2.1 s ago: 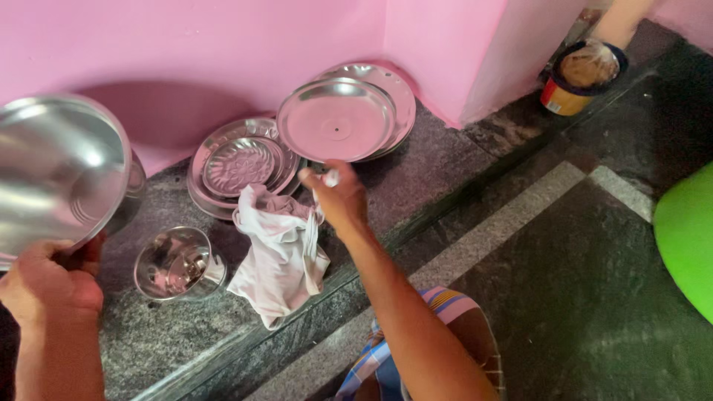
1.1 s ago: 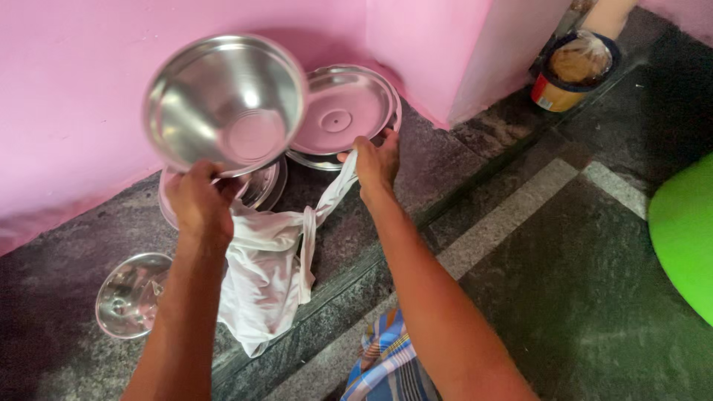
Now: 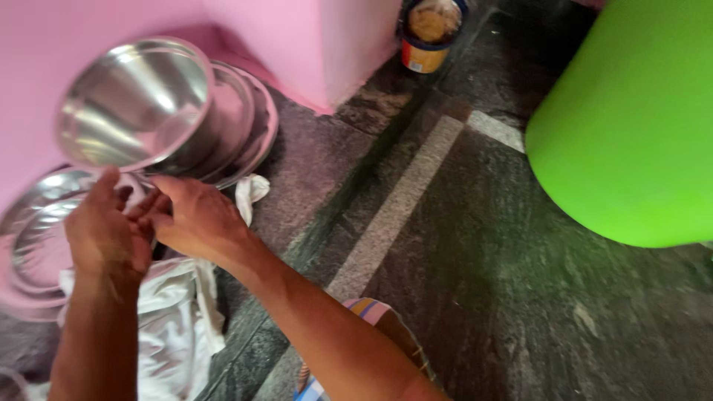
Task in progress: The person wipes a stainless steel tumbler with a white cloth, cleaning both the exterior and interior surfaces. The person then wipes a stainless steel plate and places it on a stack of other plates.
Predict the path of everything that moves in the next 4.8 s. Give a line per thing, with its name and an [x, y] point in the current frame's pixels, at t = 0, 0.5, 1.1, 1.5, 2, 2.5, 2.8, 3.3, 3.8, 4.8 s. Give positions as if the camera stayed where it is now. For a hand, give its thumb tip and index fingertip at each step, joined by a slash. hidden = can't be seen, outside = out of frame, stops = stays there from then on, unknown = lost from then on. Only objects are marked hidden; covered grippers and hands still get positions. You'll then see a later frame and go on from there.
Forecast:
large steel bowl: [141, 109] [159, 107] stops
white cloth: [173, 323] [123, 297] [77, 366] outside outside outside outside outside outside outside
left hand: [111, 174]/[115, 176] outside [25, 400]/outside outside outside outside outside outside outside outside
right hand: [148, 218]/[150, 190] [148, 396]/[78, 339] [59, 311]/[52, 301] outside outside outside outside outside outside outside

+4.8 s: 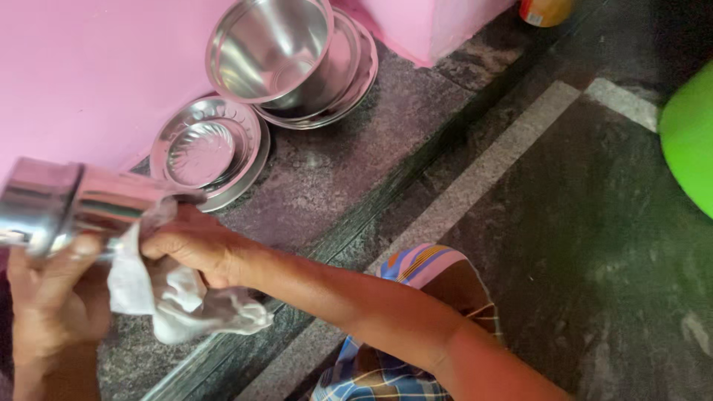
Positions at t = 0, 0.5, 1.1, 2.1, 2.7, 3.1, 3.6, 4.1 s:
white cloth: [167, 290] [188, 290] [174, 296] [210, 246] [196, 233] [192, 244] [168, 248] [217, 192]
steel tumbler jar: [78, 209] [91, 219] [75, 221] [126, 234] [114, 238] [99, 239] [99, 256] [86, 274]
left hand: [89, 230]/[88, 199] [104, 231]/[89, 208] [66, 248]/[83, 214] [66, 227]/[93, 205] [65, 247]/[96, 224] [42, 240]/[82, 217] [20, 251]/[80, 228] outside/[56, 235]
right hand: [141, 265]/[130, 256] [164, 275]/[155, 262] [154, 276]/[144, 260] [166, 273]/[160, 233] [179, 276]/[171, 248] [167, 277]/[156, 244] [175, 277]/[155, 264] [228, 151]/[203, 147]

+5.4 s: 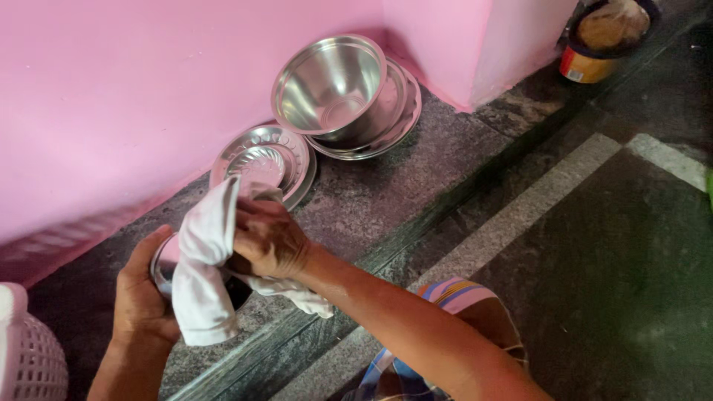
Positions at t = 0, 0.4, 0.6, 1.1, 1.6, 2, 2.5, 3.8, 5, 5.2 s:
white cloth: [209, 258] [232, 264] [243, 228] [257, 236] [271, 219] [230, 217] [238, 209] [199, 225] [227, 173] [185, 210]
steel tumbler jar: [169, 265] [171, 265] [167, 225] [208, 206] [209, 246] [156, 225] [177, 227] hidden [181, 252] [184, 253]
left hand: [155, 230]/[179, 228] [109, 260]/[142, 224] [215, 294]/[204, 249] [153, 275]/[109, 247] [236, 268]/[204, 226] [189, 243]/[169, 221] [205, 241]/[169, 215] [224, 288]/[192, 245] [225, 291]/[215, 256] [221, 267]/[213, 241]
right hand: [213, 238]/[216, 219] [219, 234]/[225, 225] [225, 214]/[232, 206] [246, 195]/[251, 192] [252, 188]/[251, 192] [216, 230]/[219, 228] [233, 209]/[230, 215] [178, 240]/[182, 212] [212, 208]/[218, 207] [177, 242]/[186, 223]

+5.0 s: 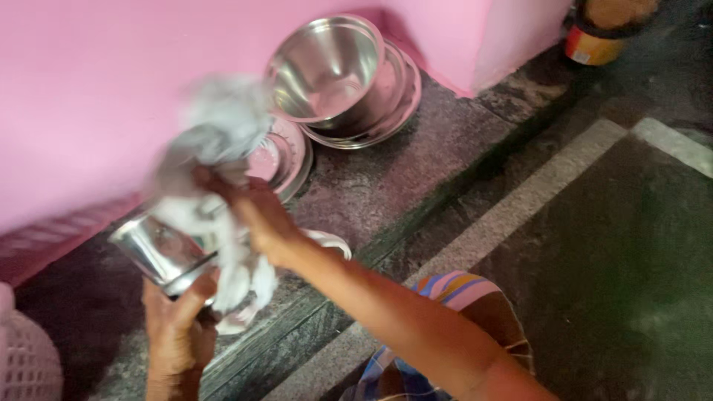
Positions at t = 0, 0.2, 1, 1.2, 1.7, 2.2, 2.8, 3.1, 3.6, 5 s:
white cloth: [212, 167] [166, 207] [223, 189] [171, 225] [137, 253] [194, 192] [201, 194] [171, 220] [149, 198] [218, 204]
steel tumbler jar: [167, 251] [170, 251] [178, 252] [170, 252] [147, 253] [119, 254] [166, 257] [129, 261] [161, 267] [171, 261]
left hand: [214, 289]/[203, 253] [211, 264]/[202, 237] [225, 271]/[120, 227] [195, 288]/[152, 230] [183, 271]/[167, 248] [197, 253]/[85, 209] [202, 286]/[147, 246] [197, 279]/[136, 239] [205, 284]/[133, 228] [213, 292]/[146, 245]
right hand: [197, 204]/[204, 203] [158, 241]/[168, 220] [199, 197]/[206, 187] [161, 262]/[176, 218] [186, 209]/[185, 222] [198, 209]/[191, 225] [189, 184]/[183, 215] [171, 221]/[172, 220] [184, 200]/[190, 210] [191, 222]/[198, 221]

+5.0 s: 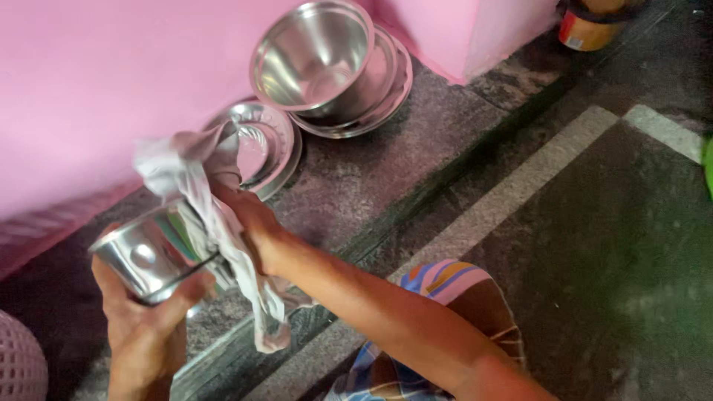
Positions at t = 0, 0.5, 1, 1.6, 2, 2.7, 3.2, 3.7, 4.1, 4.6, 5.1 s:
white cloth: [206, 195] [166, 202] [200, 174] [169, 233] [159, 225] [244, 190] [207, 210] [229, 222] [251, 229] [242, 212] [224, 228]
steel tumbler jar: [156, 254] [120, 257] [144, 246] hidden hidden [184, 250] [164, 251] [175, 264] [170, 257] [176, 250] [137, 232]
left hand: [201, 286]/[130, 238] [192, 278]/[135, 231] [196, 270]/[126, 217] [188, 286]/[95, 230] [194, 276]/[115, 230] [206, 287]/[133, 222] [143, 265]/[167, 227] [143, 265]/[144, 245] [177, 253]/[108, 219] [173, 242]/[138, 214] [157, 232]/[122, 207]
right hand: [178, 214]/[185, 212] [140, 274]/[148, 265] [185, 206]/[183, 192] [152, 244]/[150, 219] [141, 244]/[146, 222] [231, 177]/[215, 187] [200, 191]/[194, 201] [183, 225]/[187, 230] [189, 215]/[190, 224] [193, 223]/[194, 231] [187, 231]/[190, 234]

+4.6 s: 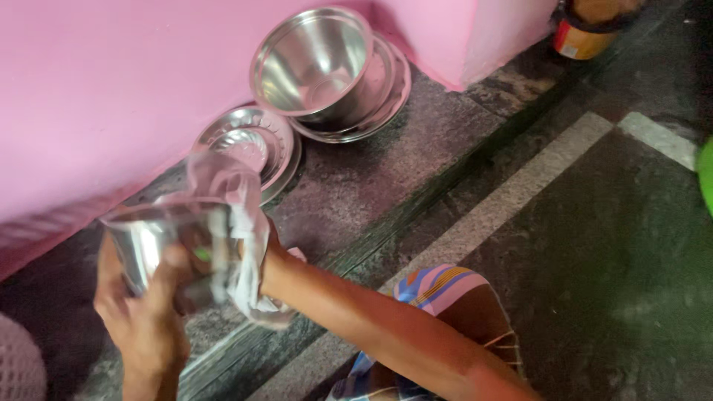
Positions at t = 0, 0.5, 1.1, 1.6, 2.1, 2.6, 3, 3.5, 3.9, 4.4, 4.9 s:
white cloth: [239, 217] [222, 233] [196, 232] [225, 293] [224, 244] [178, 236] [159, 257] [159, 264] [129, 274] [173, 262] [181, 263]
steel tumbler jar: [175, 254] [137, 237] [122, 217] [158, 300] [154, 263] [125, 251] [95, 273] [102, 305] [97, 290] [90, 268] [112, 249]
left hand: [173, 246]/[138, 219] [157, 236]/[123, 213] [142, 226]/[139, 210] [143, 305]/[148, 277] [132, 258]/[132, 236] [90, 250]/[92, 225] [101, 260]/[97, 248] [31, 277]/[114, 267] [81, 294]/[115, 256] [118, 256]/[52, 248] [132, 235]/[68, 215]
right hand: [192, 229]/[192, 237] [185, 237]/[188, 240] [213, 231]/[211, 234] [223, 233]/[221, 233] [207, 220]/[206, 219] [161, 203]/[154, 205] [158, 252]/[154, 250] [157, 240]/[161, 243] [140, 274]/[145, 257] [170, 253]/[169, 261] [176, 250]/[170, 265]

